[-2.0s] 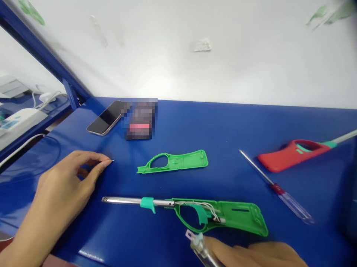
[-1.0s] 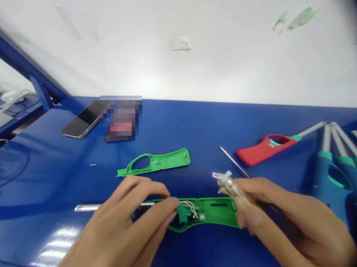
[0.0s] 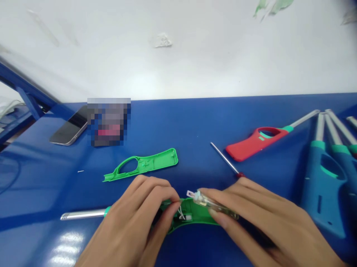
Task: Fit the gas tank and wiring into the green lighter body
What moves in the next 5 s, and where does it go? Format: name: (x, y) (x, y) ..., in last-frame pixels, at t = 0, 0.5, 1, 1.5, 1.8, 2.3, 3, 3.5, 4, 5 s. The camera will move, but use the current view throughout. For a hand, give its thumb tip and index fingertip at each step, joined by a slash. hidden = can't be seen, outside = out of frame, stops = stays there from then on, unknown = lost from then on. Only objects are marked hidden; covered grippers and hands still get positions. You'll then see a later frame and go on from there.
clear gas tank: (215, 205) (206, 204) (206, 200) (206, 200) (206, 200) (205, 202) (202, 202) (203, 204) stops
green lighter body with metal nozzle and wiring: (175, 214) (181, 220) stops
left hand: (168, 199)/(177, 204) (164, 202)/(177, 198) (164, 203)/(178, 199) (164, 202)/(179, 202) (166, 200)/(179, 199) (163, 201)/(176, 203) (162, 201)/(178, 203) (160, 204)/(178, 204) (161, 202)/(180, 204) (160, 206)/(177, 206)
right hand: (217, 208)/(202, 195) (214, 206)/(202, 199) (211, 201)/(200, 194) (211, 202)/(201, 195) (215, 203)/(203, 195) (212, 205)/(201, 197) (213, 207)/(201, 200) (215, 207)/(199, 200) (215, 207)/(199, 200) (213, 204)/(198, 201)

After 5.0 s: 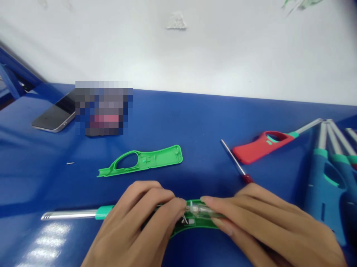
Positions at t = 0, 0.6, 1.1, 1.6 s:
left hand: (162, 208)/(182, 209) (162, 208)/(181, 211) (162, 208)/(181, 207) (160, 216)/(183, 212)
right hand: (224, 211)/(208, 207) (230, 212)/(209, 205) (232, 215)/(209, 206) (229, 213)/(210, 211)

